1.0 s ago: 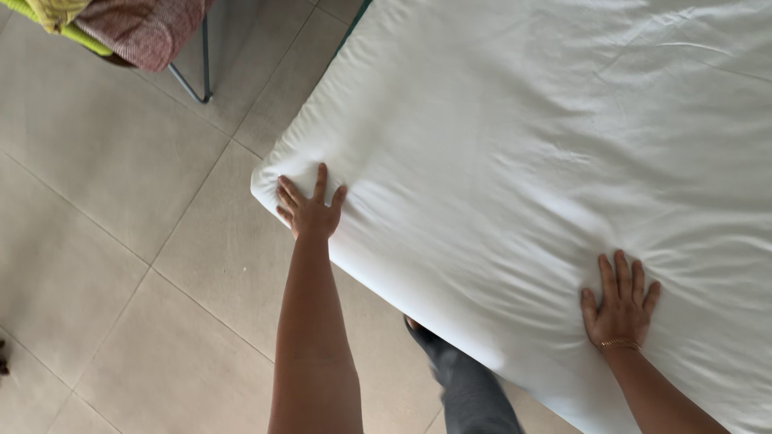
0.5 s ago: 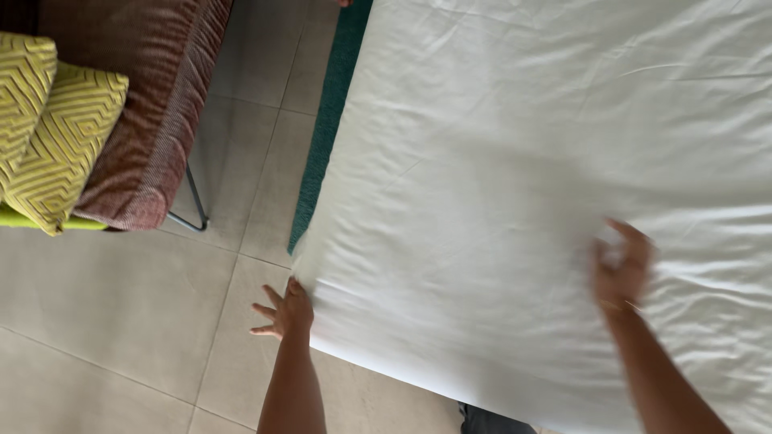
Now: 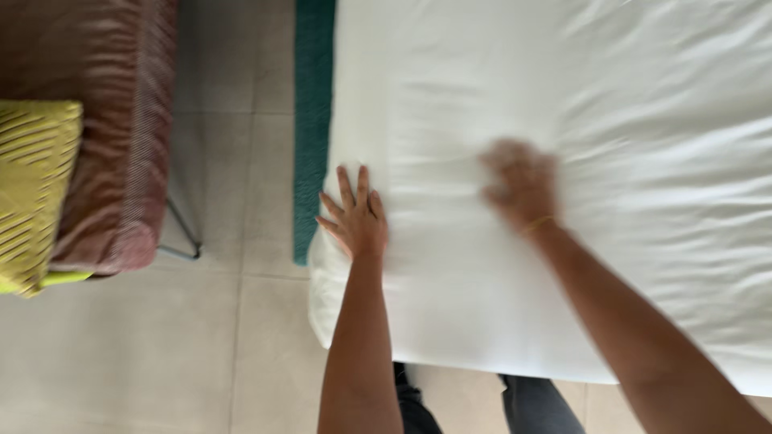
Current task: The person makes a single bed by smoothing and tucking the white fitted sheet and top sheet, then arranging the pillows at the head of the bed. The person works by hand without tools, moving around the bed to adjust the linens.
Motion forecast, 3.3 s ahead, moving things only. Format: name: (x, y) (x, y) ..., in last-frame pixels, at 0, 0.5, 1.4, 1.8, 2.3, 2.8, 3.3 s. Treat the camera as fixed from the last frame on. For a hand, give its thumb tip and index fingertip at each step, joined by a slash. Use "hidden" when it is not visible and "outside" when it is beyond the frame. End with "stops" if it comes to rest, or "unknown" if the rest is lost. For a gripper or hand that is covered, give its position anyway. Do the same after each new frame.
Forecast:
white fitted sheet: (555, 187) (542, 202) (525, 184) (540, 185) (574, 164) (668, 112) (667, 134)
left hand: (376, 191)/(364, 167) (378, 268)/(374, 263) (374, 236)/(378, 242) (386, 260)/(379, 260) (393, 201)/(376, 179) (385, 252)/(376, 249) (412, 346)/(402, 343)
right hand: (485, 193)/(487, 154) (380, 224)/(380, 194) (414, 160)/(413, 135) (412, 161)/(411, 134) (426, 145)/(433, 110) (549, 237)/(596, 212) (497, 339)/(550, 302)

